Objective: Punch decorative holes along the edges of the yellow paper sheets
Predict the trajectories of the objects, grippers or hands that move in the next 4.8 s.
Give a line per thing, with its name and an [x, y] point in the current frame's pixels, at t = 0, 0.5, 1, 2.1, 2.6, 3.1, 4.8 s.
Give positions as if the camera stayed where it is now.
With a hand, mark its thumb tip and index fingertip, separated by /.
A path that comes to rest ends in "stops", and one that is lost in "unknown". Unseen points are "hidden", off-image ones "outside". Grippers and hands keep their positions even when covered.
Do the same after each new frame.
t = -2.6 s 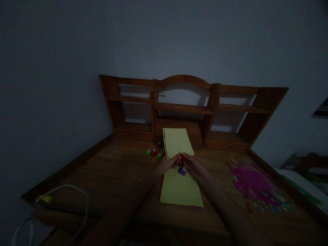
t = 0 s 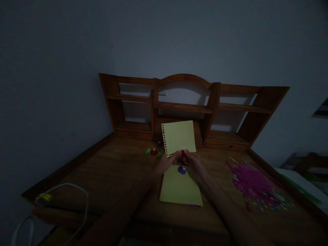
red craft punch: [184, 154] [184, 154] [186, 154] hidden [185, 156] [185, 154] [197, 153]

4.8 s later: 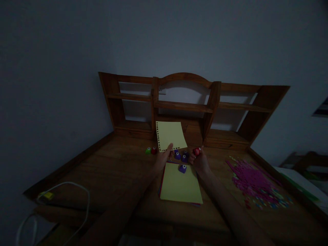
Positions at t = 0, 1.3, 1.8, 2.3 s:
yellow paper sheet with punched edges: hidden [173, 138] [176, 138] [182, 137]

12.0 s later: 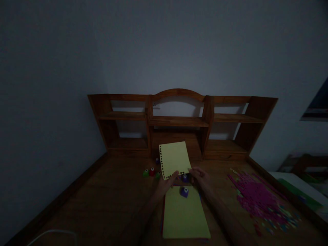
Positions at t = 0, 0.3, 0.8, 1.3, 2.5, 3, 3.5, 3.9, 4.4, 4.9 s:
yellow paper sheet with punched edges: [174, 159] [164, 153] [163, 156] [161, 154] [162, 156] [159, 157] [160, 155] [160, 156] [160, 156] [166, 157]
purple craft punch: [184, 178] [185, 177] [189, 173] [193, 171] [191, 169] [190, 170] [190, 171] [190, 171] [191, 171] [188, 172]
left hand: [179, 171]/[177, 178] [170, 165]/[172, 175] [171, 165]/[172, 172] [170, 165]/[172, 172] [170, 164]/[172, 174] [168, 164]/[170, 172] [169, 165]/[171, 172] [169, 165]/[170, 172] [169, 165]/[171, 172] [174, 169]/[173, 169]
right hand: [191, 170]/[190, 172] [186, 178]/[183, 174] [188, 175]/[187, 171] [191, 172]/[192, 165] [192, 171]/[191, 167] [190, 173]/[189, 168] [189, 173]/[188, 170] [189, 173]/[188, 168] [189, 174]/[188, 168] [186, 176]/[187, 171]

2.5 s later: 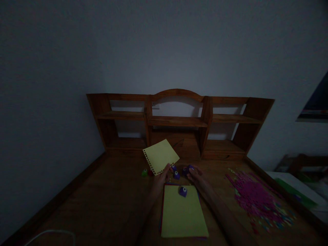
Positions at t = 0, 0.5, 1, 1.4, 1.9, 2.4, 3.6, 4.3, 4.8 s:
yellow paper sheet with punched edges: [161, 156] [158, 156] [158, 155] [159, 156] [159, 156] [165, 157] [172, 160] [171, 159] [174, 161]
purple craft punch: [190, 169] [189, 170] [188, 171] [189, 171] [189, 171] [187, 172] [183, 176] stops
left hand: [169, 164]/[170, 174] [166, 164]/[169, 172] [168, 164]/[169, 172] [168, 165]/[169, 172] [168, 165]/[169, 171] [173, 169]/[172, 169] [176, 171]/[176, 178] stops
right hand: [191, 170]/[190, 167] [189, 172]/[188, 168] [188, 173]/[187, 169] [188, 172]/[187, 168] [188, 173]/[187, 168] [185, 176]/[185, 170] [181, 180]/[181, 176] stops

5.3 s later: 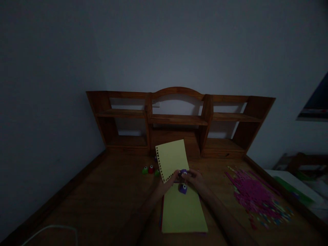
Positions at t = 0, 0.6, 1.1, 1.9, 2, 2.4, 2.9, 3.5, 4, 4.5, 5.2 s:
left hand: [178, 172]/[177, 173] [180, 172]/[176, 180] [180, 172]/[176, 183] [178, 173]/[175, 184] [179, 173]/[175, 184] [179, 174]/[175, 184] [182, 176]/[181, 181] [176, 170]/[172, 181] [178, 170]/[174, 178] [179, 172]/[176, 181] [179, 173]/[175, 182]

